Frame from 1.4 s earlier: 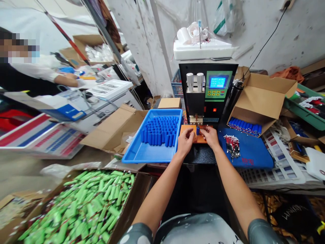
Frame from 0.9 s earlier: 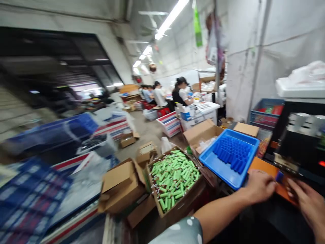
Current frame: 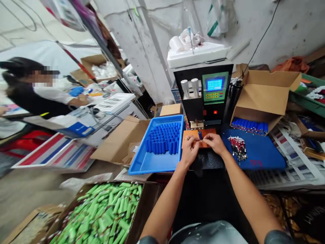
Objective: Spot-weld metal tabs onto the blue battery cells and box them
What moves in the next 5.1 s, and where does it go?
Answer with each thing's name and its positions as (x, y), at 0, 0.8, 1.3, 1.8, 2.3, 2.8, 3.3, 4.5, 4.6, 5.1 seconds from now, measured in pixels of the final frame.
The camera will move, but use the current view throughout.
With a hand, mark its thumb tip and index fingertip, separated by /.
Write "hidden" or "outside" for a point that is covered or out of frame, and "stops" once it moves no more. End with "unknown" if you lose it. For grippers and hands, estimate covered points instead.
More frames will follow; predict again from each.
left hand: (199, 142)/(201, 142) (202, 138)/(201, 136) (201, 137)/(202, 136) (201, 137)/(203, 134) (201, 137)/(203, 133) (201, 136)/(202, 133) (201, 137)/(202, 132) (241, 131)/(243, 125) (250, 129)/(251, 124) (256, 131)/(260, 124)
right hand: (203, 140)/(204, 141) (206, 133)/(208, 137) (203, 131)/(204, 134) (202, 130)/(204, 133) (202, 130)/(203, 134) (200, 130)/(201, 133) (201, 131)/(201, 133) (265, 146)/(261, 147) stops

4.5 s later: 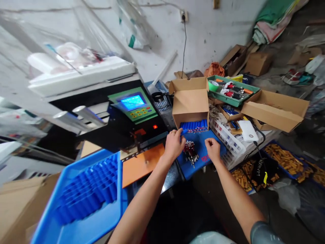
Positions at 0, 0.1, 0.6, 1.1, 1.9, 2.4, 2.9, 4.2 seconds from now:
wire lead with metal tabs: hidden hidden hidden hidden hidden hidden (174, 135) (142, 187)
left hand: (183, 136)/(183, 129) (191, 130)/(191, 125) (200, 129)/(201, 121) (194, 129)/(195, 121) (165, 183)/(167, 177) (165, 182)/(166, 177) (164, 182)/(166, 176) (143, 189)/(146, 189)
right hand: (206, 140)/(205, 141) (206, 140)/(205, 141) (207, 140)/(206, 141) (207, 140)/(205, 141) (184, 143)/(184, 143) (178, 143)/(178, 141) (175, 136)/(175, 137) (141, 191)/(147, 187)

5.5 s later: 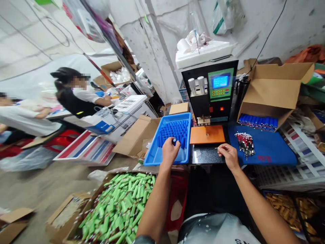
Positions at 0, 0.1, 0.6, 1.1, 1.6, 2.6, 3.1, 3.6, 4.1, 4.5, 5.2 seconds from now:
blue battery cell: (174, 141) (180, 138) (205, 131) stops
wire lead with metal tabs: (217, 148) (218, 147) (219, 136) (210, 127) (208, 127) hidden hidden hidden hidden hidden hidden
left hand: (179, 141)/(177, 140) (185, 138)/(183, 137) (208, 133)/(207, 131) (208, 133)/(208, 128) (208, 132)/(208, 128) (207, 132)/(207, 128) (207, 132)/(208, 128) (207, 132)/(207, 128) (207, 132)/(208, 128) (206, 137)/(202, 130) (205, 137)/(206, 138)
right hand: (218, 147)/(218, 150) (219, 146)/(219, 148) (220, 135)/(221, 137) (210, 126)/(211, 128) (208, 127)/(207, 128) (208, 127)/(207, 128) (208, 127)/(207, 129) (207, 127)/(207, 128) (209, 127)/(210, 128) (207, 129)/(209, 132) (208, 132)/(210, 134)

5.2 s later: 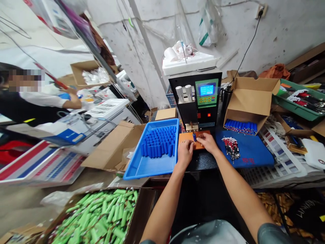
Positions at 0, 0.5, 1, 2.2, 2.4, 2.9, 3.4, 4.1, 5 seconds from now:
left hand: (193, 143)/(194, 144) (193, 144)/(196, 141) (195, 145)/(200, 137) (196, 139)/(198, 134) (196, 139)/(197, 135) (197, 139)/(197, 135) (197, 138)/(197, 137) (196, 138)/(195, 134) (196, 138)/(196, 134)
right hand: (196, 138)/(198, 139) (197, 138)/(199, 141) (201, 135)/(202, 139) (196, 132)/(198, 135) stops

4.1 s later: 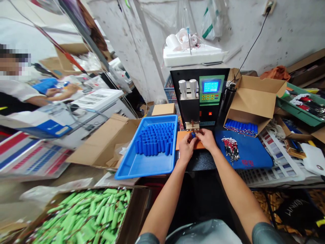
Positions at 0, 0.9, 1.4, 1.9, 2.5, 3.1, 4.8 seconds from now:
blue battery cell: (193, 135) (193, 135) (193, 135) (209, 139) hidden hidden hidden
left hand: (196, 138)/(195, 133) (196, 138)/(195, 133) (196, 139)/(196, 136) (211, 142)/(210, 136) (243, 130)/(247, 125) (241, 130)/(246, 127) (210, 163)/(211, 159)

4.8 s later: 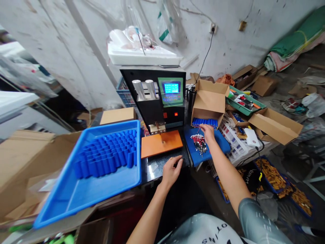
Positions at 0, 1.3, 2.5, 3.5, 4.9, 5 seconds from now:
blue battery cell: hidden hidden (154, 143) (158, 140) (160, 137) (160, 137)
wire lead with metal tabs: hidden (159, 157) (176, 145) (175, 139) hidden hidden
left hand: (181, 160)/(182, 157) (153, 159)/(155, 160) (159, 145)/(158, 144) (163, 140)/(163, 140) (163, 140)/(163, 137) (163, 140)/(163, 137)

